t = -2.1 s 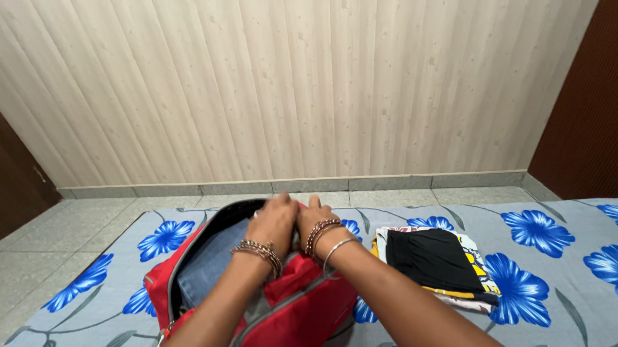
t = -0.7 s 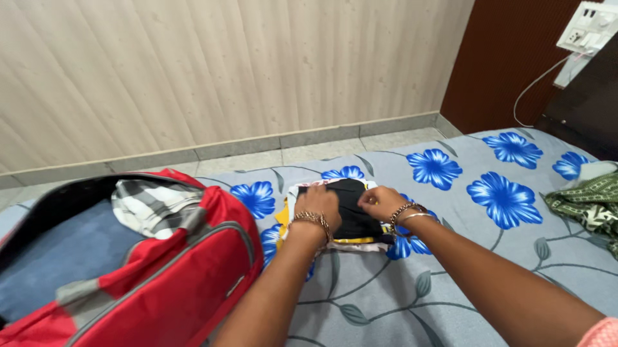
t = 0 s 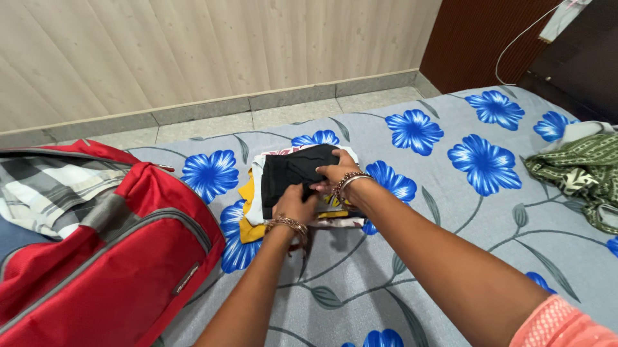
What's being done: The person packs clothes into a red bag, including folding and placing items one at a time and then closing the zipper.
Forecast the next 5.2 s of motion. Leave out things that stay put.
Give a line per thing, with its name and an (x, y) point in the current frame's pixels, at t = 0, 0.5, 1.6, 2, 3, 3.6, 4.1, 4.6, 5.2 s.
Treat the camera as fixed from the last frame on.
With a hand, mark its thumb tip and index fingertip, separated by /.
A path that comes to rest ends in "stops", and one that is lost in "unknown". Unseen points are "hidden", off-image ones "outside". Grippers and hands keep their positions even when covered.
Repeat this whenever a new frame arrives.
folded black garment: (299, 173) (257, 118) outside outside (63, 211) outside stops
bundle of folded shirts with white graphic tee on top: (280, 207) (280, 207) (280, 207) (280, 207) (280, 207) (280, 207) (307, 177) (298, 169) outside
left hand: (316, 196)/(307, 185) (205, 76)/(212, 60) outside outside outside (284, 195)/(280, 179) (365, 216)/(345, 178) (340, 150)/(334, 142) (41, 105)/outside
right hand: (318, 170)/(331, 154) (271, 109)/(279, 101) outside outside (4, 282)/(3, 223) (324, 186)/(324, 168) (359, 184)/(366, 189) (367, 157)/(355, 157) (18, 47)/outside

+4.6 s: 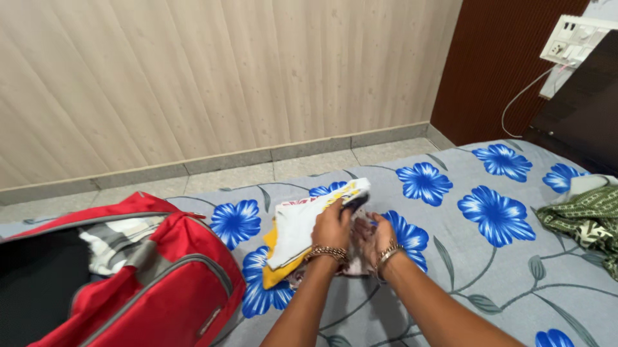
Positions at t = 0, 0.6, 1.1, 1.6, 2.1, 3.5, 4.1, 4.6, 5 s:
red duffel bag with gray trim: (121, 284) (121, 284) (121, 284) outside outside outside (120, 324) (144, 303) (121, 305)
bundle of folded shirts with white graphic tee on top: (311, 227) (111, 154) (68, 258) (82, 259) (65, 256) (122, 252) (126, 254) (148, 251) (154, 258)
left hand: (349, 208)/(344, 200) (123, 200)/(100, 147) (80, 320)/(62, 276) (76, 264)/(79, 261) (12, 341)/(54, 326) outside outside (18, 206)/(20, 208) (22, 275)/(27, 263)
right hand: (377, 210)/(365, 211) (113, 159)/(76, 136) (113, 216)/(116, 219) (79, 318)/(114, 300) (68, 275)/(69, 274) outside outside/(22, 250) (38, 342)/(64, 254) (36, 327)/(86, 256)

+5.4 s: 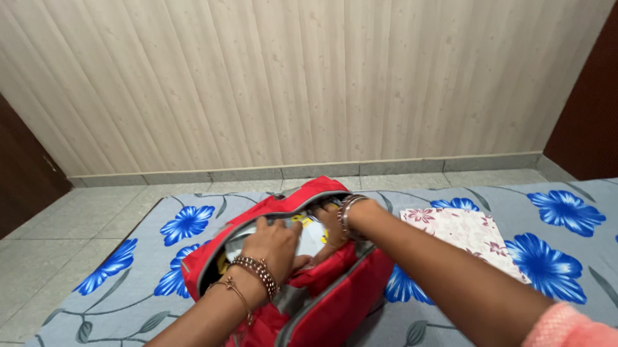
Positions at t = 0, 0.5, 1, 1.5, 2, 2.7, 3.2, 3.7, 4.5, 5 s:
red duffel bag with gray trim: (295, 280) (295, 280) (295, 280) (295, 280) (295, 280) (295, 280) (295, 280) (305, 287) (331, 295) (344, 296)
bundle of folded shirts with white graphic tee on top: (295, 239) (292, 228) (244, 229) stops
folded white cloth with pink flowers: (459, 241) (459, 241) (459, 241) (460, 242) (467, 227) (276, 238) (275, 239) (271, 222) (269, 225) (273, 216)
left hand: (305, 261)/(294, 230) (308, 253)/(300, 218) (481, 225)/(456, 218) (444, 237)/(411, 235) (455, 218)/(434, 208) (245, 222)/(240, 231) (312, 259)/(299, 213) (307, 240)/(308, 214) (337, 251)/(340, 234) (338, 259)/(317, 281)
right hand: (318, 269)/(313, 208) (343, 240)/(332, 214) (483, 241)/(484, 232) (483, 239)/(510, 245) (491, 227)/(485, 235) (311, 231)/(315, 207) (321, 217)/(341, 221) (343, 258)/(361, 250) (346, 263)/(345, 261) (284, 256)/(263, 249)

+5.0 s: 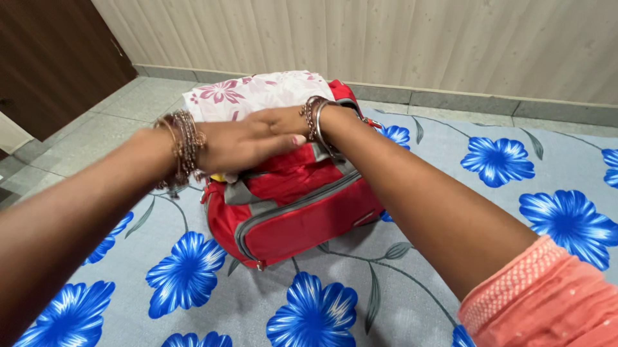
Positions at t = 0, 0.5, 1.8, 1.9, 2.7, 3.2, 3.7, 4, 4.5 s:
red duffel bag with gray trim: (295, 183) (286, 178) (290, 166) (290, 166) (293, 164) (289, 165) (292, 165) (287, 168) (283, 163)
folded white cloth with pink flowers: (261, 104) (262, 115) (271, 105) (273, 102) (281, 101) (285, 100) (292, 105) (286, 121) (277, 113)
left hand: (293, 143)/(273, 165) (220, 201)/(229, 175) (227, 139)/(224, 72) (236, 135)/(223, 70) (238, 77)/(238, 63) (249, 59)/(251, 52) (323, 56)/(318, 50) (308, 91)/(305, 86) (270, 73)/(258, 69)
right hand: (259, 142)/(244, 134) (287, 164)/(259, 114) (248, 130)/(247, 90) (248, 131)/(247, 91) (263, 133)/(251, 97) (260, 129)/(258, 100) (256, 111)/(280, 88) (252, 114)/(270, 95) (268, 149)/(284, 97)

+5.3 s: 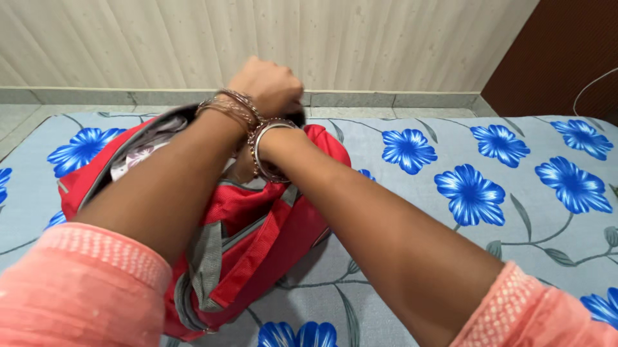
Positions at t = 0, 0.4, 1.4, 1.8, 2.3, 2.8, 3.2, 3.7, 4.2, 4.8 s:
red duffel bag with gray trim: (217, 222) (218, 217) (208, 229) (206, 231) (201, 219) (203, 216) (187, 223) (202, 207) (194, 180) (212, 191)
folded white cloth with pink flowers: (145, 154) (232, 155) (179, 158) (192, 136) stops
left hand: (292, 108)/(284, 100) (225, 149)/(210, 160) (79, 240)/(52, 228) (77, 260)/(64, 282) (88, 154)/(90, 185) (76, 226)/(67, 197) (67, 240)/(48, 225) (261, 96)/(274, 95) (327, 143)/(324, 139) (305, 131)/(310, 127)
right hand: (217, 192)/(217, 150) (238, 171)/(277, 151) (104, 231)/(123, 181) (79, 272)/(120, 232) (81, 194)/(112, 177) (104, 170)/(120, 166) (139, 159)/(164, 157) (311, 112)/(308, 107) (320, 154)/(319, 156) (312, 137)/(306, 125)

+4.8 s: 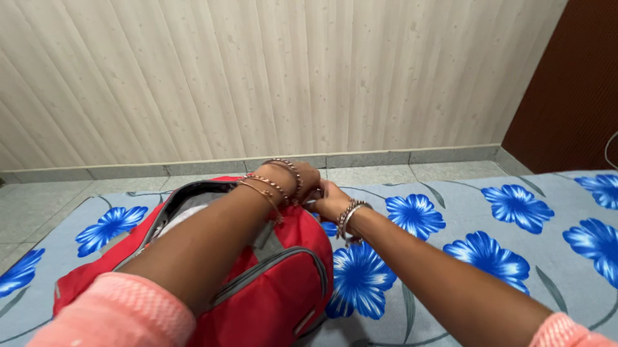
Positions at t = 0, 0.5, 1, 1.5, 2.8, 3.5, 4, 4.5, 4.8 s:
red duffel bag with gray trim: (203, 270) (179, 281) (173, 291) (178, 296) (179, 327) (197, 229) (220, 194) (227, 194) (227, 195)
left hand: (295, 203)/(301, 198) (240, 190)/(247, 184) (187, 230)/(221, 215) (130, 270)/(153, 254) (152, 192)/(150, 184) (194, 163)/(202, 159) (235, 193)/(215, 157) (236, 184)/(223, 161) (236, 183)/(222, 160)
right hand: (303, 207)/(299, 195) (279, 205)/(272, 198) (239, 226)/(223, 210) (256, 209)/(241, 197) (175, 182)/(176, 171) (226, 165)/(218, 148) (242, 202)/(235, 163) (243, 193)/(241, 162) (243, 192)/(242, 161)

